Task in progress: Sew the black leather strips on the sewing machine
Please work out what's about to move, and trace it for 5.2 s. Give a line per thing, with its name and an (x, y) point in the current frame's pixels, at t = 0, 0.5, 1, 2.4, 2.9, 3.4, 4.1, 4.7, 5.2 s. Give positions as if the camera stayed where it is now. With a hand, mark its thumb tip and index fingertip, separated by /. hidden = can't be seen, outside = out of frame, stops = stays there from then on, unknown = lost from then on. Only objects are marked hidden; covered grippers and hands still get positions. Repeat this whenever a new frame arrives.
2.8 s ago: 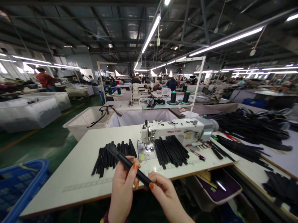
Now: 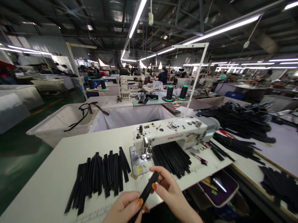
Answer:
black leather strip: (146, 194) (148, 194) (139, 182) (139, 189) hidden hidden hidden hidden hidden
black leather strip: hidden hidden hidden hidden hidden hidden hidden (159, 167) (146, 175)
right hand: (153, 185)/(150, 170) (159, 186)/(157, 172) (159, 185)/(158, 176) (156, 189)/(156, 189) unknown

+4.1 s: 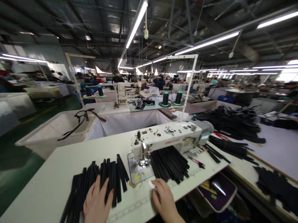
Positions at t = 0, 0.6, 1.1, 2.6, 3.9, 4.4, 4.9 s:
black leather strip: hidden (158, 172) (145, 181) (144, 179) (139, 164) (139, 172) (139, 181)
left hand: (108, 189)/(108, 179) (140, 196)/(144, 184) (137, 183)/(143, 174) (139, 180)/(143, 171) (136, 169)/(139, 165) unknown
right hand: (157, 189)/(153, 181) (170, 184)/(166, 183) (155, 198)/(149, 198) (150, 200)/(147, 194) (143, 175)/(141, 173) (146, 194)/(144, 194) (141, 208)/(136, 204)

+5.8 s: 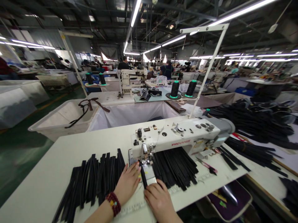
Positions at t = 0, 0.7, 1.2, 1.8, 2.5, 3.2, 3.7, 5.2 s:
black leather strip: (143, 178) (144, 181) (142, 171) (140, 166) (140, 162) (140, 164) (140, 166) (141, 167)
right hand: (145, 193)/(144, 192) (148, 205)/(145, 199) (146, 186)/(143, 183) (141, 171)/(139, 167) (156, 194)/(151, 188) (148, 182)/(143, 176) (143, 179)/(139, 175) (143, 179)/(139, 172)

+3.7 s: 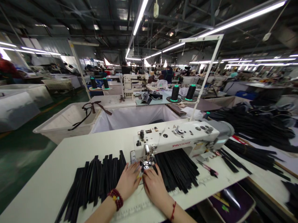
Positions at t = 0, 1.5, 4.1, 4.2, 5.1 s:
black leather strip: (142, 168) (143, 169) hidden (161, 209) outside
pink-handled thread snips: (209, 170) (209, 170) (206, 164) (206, 164) outside
right hand: (145, 180)/(141, 177) (145, 180)/(141, 174) (211, 172)/(206, 165) (209, 170)/(204, 166) (170, 213)/(168, 222)

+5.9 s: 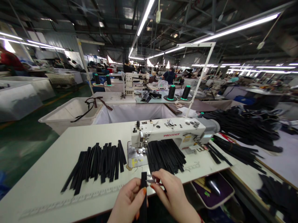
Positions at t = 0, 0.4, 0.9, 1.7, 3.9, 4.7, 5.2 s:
black leather strip: (143, 197) (145, 198) (144, 196) (138, 190) hidden hidden hidden
black leather strip: hidden hidden hidden hidden (138, 175) (139, 166) (139, 165)
pink-handled thread snips: (155, 181) (158, 177) (157, 183) (174, 161) (198, 155) stops
left hand: (149, 186)/(148, 189) (150, 188)/(150, 188) (150, 187)/(150, 185) (142, 180)/(144, 180) (130, 176)/(141, 168) (134, 166)/(138, 158) (133, 165)/(138, 158)
right hand: (154, 184)/(152, 178) (158, 180)/(156, 177) (157, 188)/(156, 181) (175, 163)/(174, 158) (142, 189)/(138, 184) (144, 182)/(140, 178) (144, 181)/(140, 176)

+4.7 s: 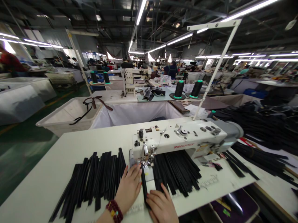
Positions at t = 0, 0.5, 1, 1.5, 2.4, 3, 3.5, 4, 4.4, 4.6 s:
black leather strip: (144, 183) (144, 182) (144, 183) (145, 183) (141, 169) (137, 162) (133, 156) (132, 197) (143, 182) (144, 182)
left hand: (138, 182)/(143, 172) (137, 181)/(143, 171) (138, 182)/(143, 172) (138, 182)/(143, 173) (137, 174)/(141, 166) unknown
right hand: (151, 207)/(146, 202) (151, 204)/(146, 198) (150, 211)/(145, 204) (148, 209)/(146, 203) (145, 178)/(143, 175) (147, 190)/(144, 186) (150, 202)/(145, 199) (145, 221)/(136, 215) (149, 203)/(144, 198) (147, 204)/(143, 198)

